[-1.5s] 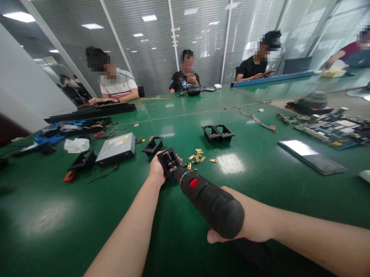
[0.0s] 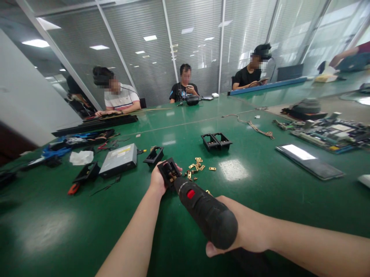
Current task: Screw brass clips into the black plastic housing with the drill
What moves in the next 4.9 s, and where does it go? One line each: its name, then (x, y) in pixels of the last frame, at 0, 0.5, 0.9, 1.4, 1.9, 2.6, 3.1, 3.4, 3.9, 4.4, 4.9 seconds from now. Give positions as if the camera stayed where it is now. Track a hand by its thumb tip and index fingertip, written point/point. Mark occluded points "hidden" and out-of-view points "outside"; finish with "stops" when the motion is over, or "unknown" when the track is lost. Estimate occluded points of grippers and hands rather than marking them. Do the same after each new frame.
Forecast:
right hand: (212, 271)/(213, 239) (213, 268)/(218, 243) (214, 269)/(218, 242) (214, 270)/(215, 240) (213, 269)/(216, 242) (213, 267)/(217, 242) (210, 259)/(202, 226) (211, 255)/(204, 226) (212, 259)/(203, 227) (211, 258)/(206, 230) (211, 257)/(206, 230)

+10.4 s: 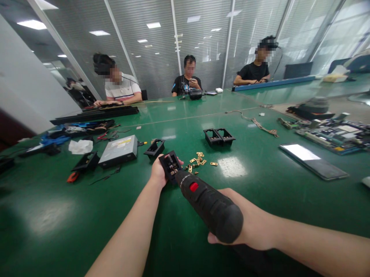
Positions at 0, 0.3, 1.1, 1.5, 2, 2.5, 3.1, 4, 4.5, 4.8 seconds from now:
black cordless drill: (210, 208) (211, 208) (211, 207) (211, 206) (210, 208) (212, 207) (220, 199) (216, 195) (219, 192) (215, 196)
right hand: (214, 250)/(210, 223) (214, 249)/(210, 224) (215, 248)/(212, 223) (213, 247)/(209, 221) (215, 251)/(210, 223) (219, 262)/(214, 235) (214, 236)/(203, 218) (211, 220)/(205, 193) (210, 229)/(197, 183) (214, 255)/(194, 201)

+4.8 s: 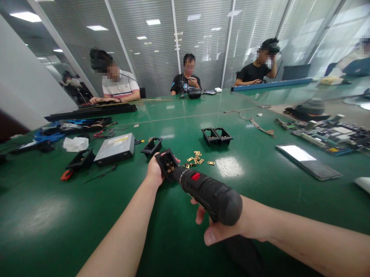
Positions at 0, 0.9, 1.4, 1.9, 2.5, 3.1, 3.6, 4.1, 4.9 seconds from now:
black cordless drill: (211, 195) (210, 198) (210, 199) (209, 198) (209, 198) (217, 195) (220, 194) (208, 201) (212, 200)
right hand: (209, 254)/(190, 200) (204, 240)/(200, 219) (204, 240)/(203, 222) (204, 242)/(207, 225) (204, 242)/(209, 224) (209, 233)/(197, 210) (211, 222)/(198, 206) (205, 245)/(204, 223) (204, 245)/(195, 214)

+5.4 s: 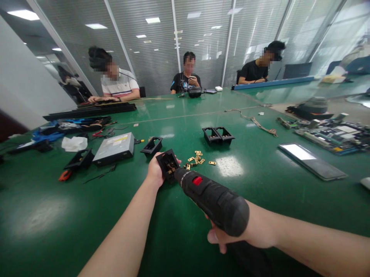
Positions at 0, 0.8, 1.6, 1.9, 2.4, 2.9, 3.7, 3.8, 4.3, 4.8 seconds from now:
right hand: (207, 248)/(216, 236) (209, 251)/(212, 237) (210, 254)/(214, 232) (213, 257)/(211, 229) (213, 257)/(208, 226) (213, 256)/(204, 222) (216, 260)/(210, 226) (216, 266)/(210, 227) (214, 263)/(197, 216) (214, 260)/(216, 231)

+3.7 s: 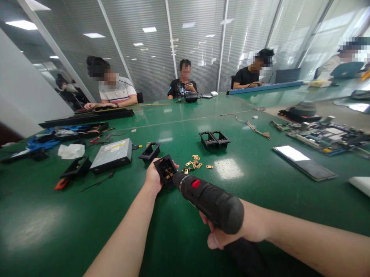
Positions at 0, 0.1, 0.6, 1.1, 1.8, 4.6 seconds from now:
right hand: (214, 264)/(208, 230) (214, 270)/(208, 231) (213, 267)/(195, 221) (212, 265)/(214, 236) (211, 266)/(203, 229) (209, 262)/(211, 236)

